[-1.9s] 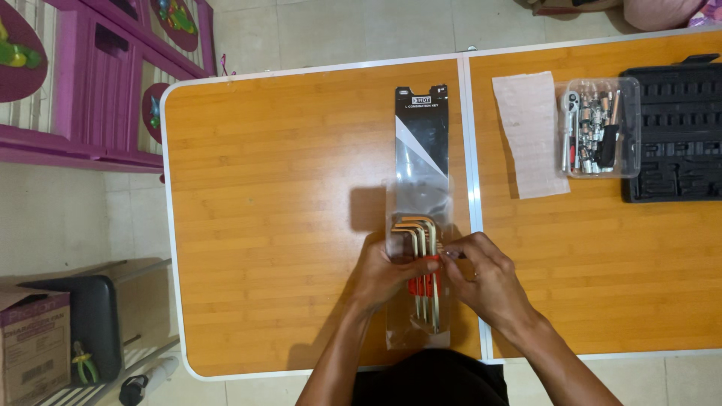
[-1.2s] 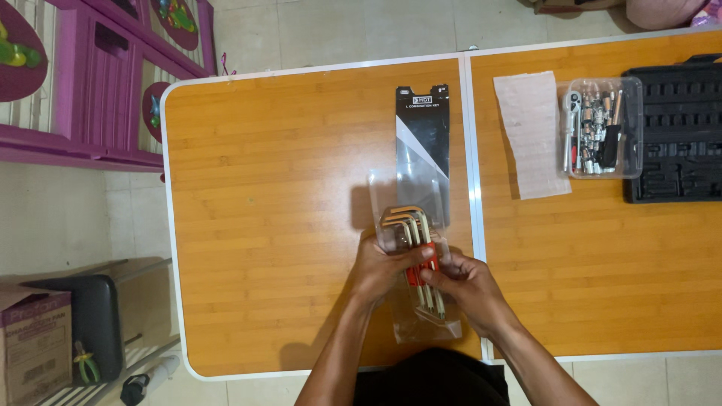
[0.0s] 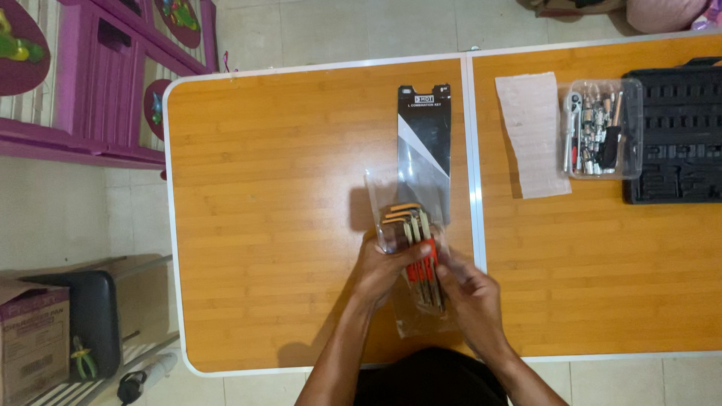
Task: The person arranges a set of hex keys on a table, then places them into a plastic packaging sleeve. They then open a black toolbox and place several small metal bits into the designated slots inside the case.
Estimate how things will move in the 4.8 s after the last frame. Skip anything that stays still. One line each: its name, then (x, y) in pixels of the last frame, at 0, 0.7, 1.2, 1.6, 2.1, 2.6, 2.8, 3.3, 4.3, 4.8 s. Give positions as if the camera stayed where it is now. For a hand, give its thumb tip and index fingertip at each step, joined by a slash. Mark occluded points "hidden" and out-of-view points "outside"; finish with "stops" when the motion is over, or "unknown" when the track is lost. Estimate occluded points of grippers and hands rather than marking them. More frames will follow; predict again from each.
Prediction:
hex key set with red holder in clear blister pack: (414, 255) (411, 255) (415, 248) (426, 255) (429, 257) (425, 260) (424, 257) (422, 246) (414, 169) (425, 172)
left hand: (429, 248)/(425, 224) (420, 241)/(416, 222) (427, 243)/(425, 222) (440, 253)/(442, 233) (419, 223)/(427, 221) (423, 215)/(428, 213) (417, 216)/(423, 216) (429, 247)/(423, 229) (411, 182)/(394, 171) (377, 207)/(373, 206)
right hand: (443, 268)/(437, 248) (440, 275)/(442, 257) (433, 284)/(422, 280) (430, 279)/(423, 264) (429, 281)/(424, 263) (423, 284)/(419, 267) (423, 283)/(421, 265) (426, 270)/(421, 257) (414, 190)/(432, 181) (449, 224)/(460, 207)

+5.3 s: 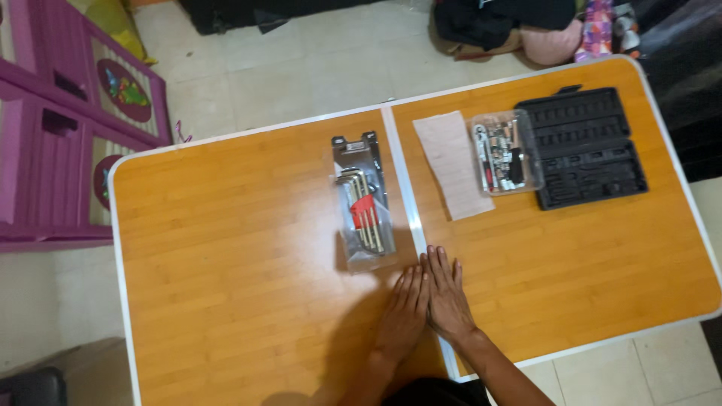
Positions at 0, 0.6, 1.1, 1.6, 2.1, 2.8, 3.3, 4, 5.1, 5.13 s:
pale pink foam sheet: (451, 166) (451, 166) (451, 166) (451, 166) (451, 166) (447, 196) (443, 202) stops
clear plastic tray of sockets and ratchet: (504, 152) (504, 152) (504, 152) (504, 152) (495, 157) (495, 180) (486, 186) stops
open black tool case: (581, 148) (581, 148) (581, 148) (581, 148) (565, 153) (567, 171) (556, 171) stops
left hand: (420, 305)/(423, 273) (432, 323)/(428, 285) (444, 285)/(443, 254) (509, 239)/(514, 218) (484, 210)/(486, 199) (490, 239)/(491, 221) (526, 253)/(517, 246) (527, 241)/(518, 230) (509, 237)/(512, 239) (509, 237)/(511, 238)
right hand: (428, 286)/(426, 255) (435, 299)/(436, 267) (506, 271)/(506, 241) (551, 225)/(545, 203) (545, 226)/(533, 209) (550, 246)/(539, 233) (526, 227)/(522, 224) (520, 216)/(519, 217) (536, 241)/(534, 234) (537, 242)/(534, 234)

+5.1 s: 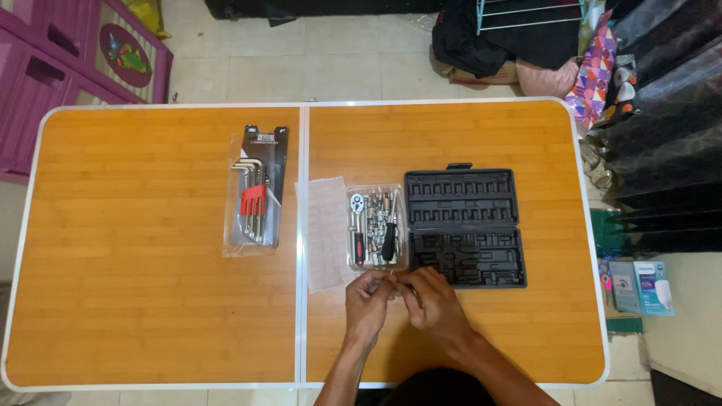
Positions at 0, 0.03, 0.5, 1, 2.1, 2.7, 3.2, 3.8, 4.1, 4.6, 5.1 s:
small thin hex key: (386, 274) (386, 274) (385, 281) (381, 275) (355, 274) (328, 248) (323, 225) (320, 224) (320, 233) stops
small thin hex key: hidden hidden hidden hidden hidden (362, 265) (332, 231) (325, 230) stops
left hand: (392, 278)/(396, 280) (392, 277)/(396, 279) (387, 284)/(391, 281) (383, 278)/(387, 278) (348, 269)/(353, 269) (322, 243)/(325, 242) (322, 226)/(323, 229) (321, 224)/(321, 225) (315, 223)/(312, 222) (328, 212)/(327, 228) (361, 225)/(365, 228)
right hand: (403, 289)/(401, 281) (403, 290)/(401, 281) (396, 292)/(396, 287) (391, 288)/(389, 279) (419, 297)/(421, 295) (362, 270)/(360, 263) (339, 237)/(335, 233) (335, 237)/(332, 233) (329, 244)/(327, 231) (398, 209)/(399, 207) (388, 245)/(394, 243)

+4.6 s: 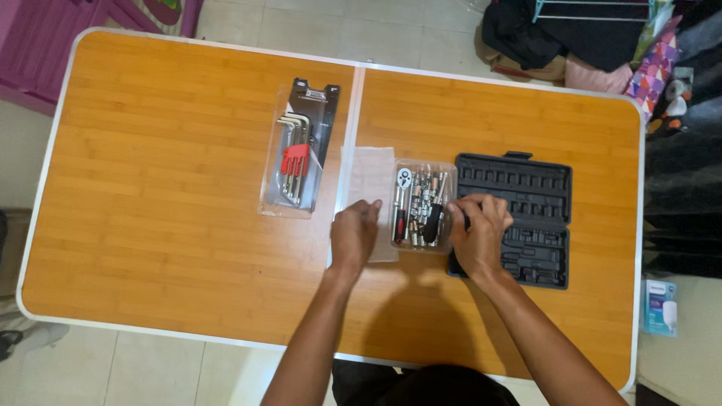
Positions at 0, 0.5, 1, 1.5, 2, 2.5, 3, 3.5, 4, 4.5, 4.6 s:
small chrome socket bit: hidden hidden hidden hidden hidden (420, 206) (427, 213) (426, 217) (427, 220) (452, 228) (456, 231)
left hand: (378, 200)/(373, 217) (410, 219)/(412, 223) (430, 221)/(422, 235) (428, 227)/(420, 235) (414, 208)/(414, 211) (412, 210)/(413, 200) (418, 219)/(421, 205) (421, 214)/(421, 219) (423, 213)/(427, 212) (445, 224)/(454, 221) (451, 226)/(458, 223)
right hand: (451, 208)/(452, 206) (433, 244)/(439, 243) (428, 241)/(436, 228) (429, 256)/(439, 221) (423, 215)/(429, 196) (418, 215)/(425, 207) (430, 221)/(431, 212) (427, 227)/(427, 216) (429, 229)/(432, 218) (453, 239)/(462, 229) (456, 241)/(466, 232)

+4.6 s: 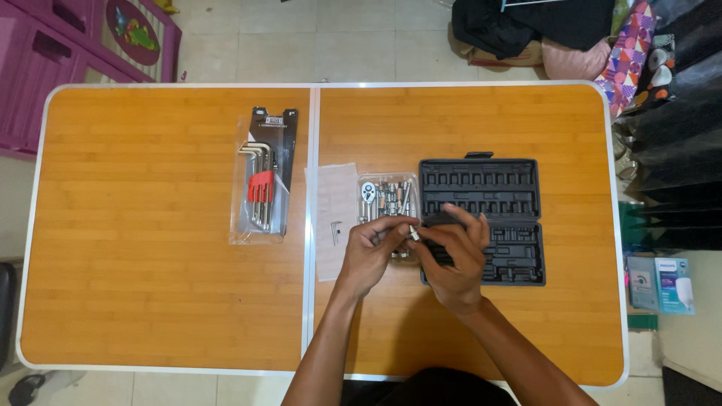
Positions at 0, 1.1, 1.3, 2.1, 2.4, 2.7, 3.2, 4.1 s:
small chrome socket bit: (413, 232) (489, 269) (496, 270) (501, 260) stops
left hand: (408, 228)/(417, 223) (480, 278)/(479, 267) (491, 280)/(494, 266) (496, 280)/(499, 259) stops
right hand: (413, 243)/(420, 234) (491, 280)/(499, 271) (495, 279)/(503, 271) (499, 268)/(505, 263) (502, 266)/(509, 258) (503, 265)/(507, 256) (507, 264)/(506, 258) (503, 270)/(507, 262)

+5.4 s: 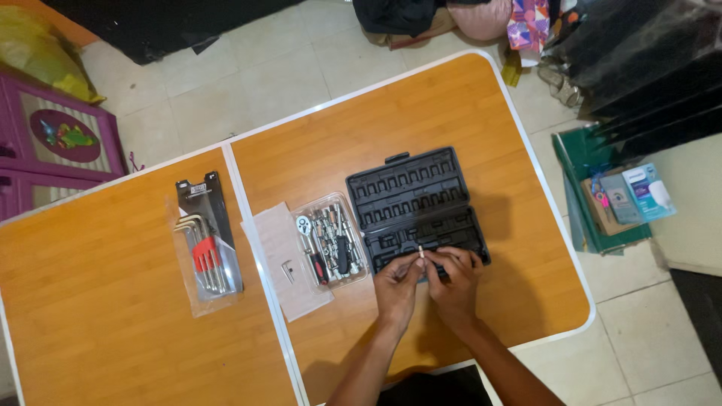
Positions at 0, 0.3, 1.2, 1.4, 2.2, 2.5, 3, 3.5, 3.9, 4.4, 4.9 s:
small chrome socket bit: (421, 253) (425, 254) (444, 232) (442, 231) stops
left hand: (420, 262)/(421, 255) (425, 261)/(424, 258) (442, 240)/(442, 235) (441, 237)/(441, 233) (441, 231)/(439, 227) (442, 230)/(440, 227) (445, 238)/(442, 227) (444, 238)/(440, 226) (445, 239)/(439, 227) (445, 239)/(436, 227) (421, 241)/(415, 229)
right hand: (427, 262)/(427, 254) (431, 264)/(434, 257) (452, 241)/(454, 237) (451, 241)/(449, 235) (450, 237)/(448, 232) (450, 238)/(447, 230) (450, 237)/(448, 228) (451, 239)/(448, 229) (450, 237)/(448, 228) (450, 238)/(450, 225) (455, 230)/(457, 218)

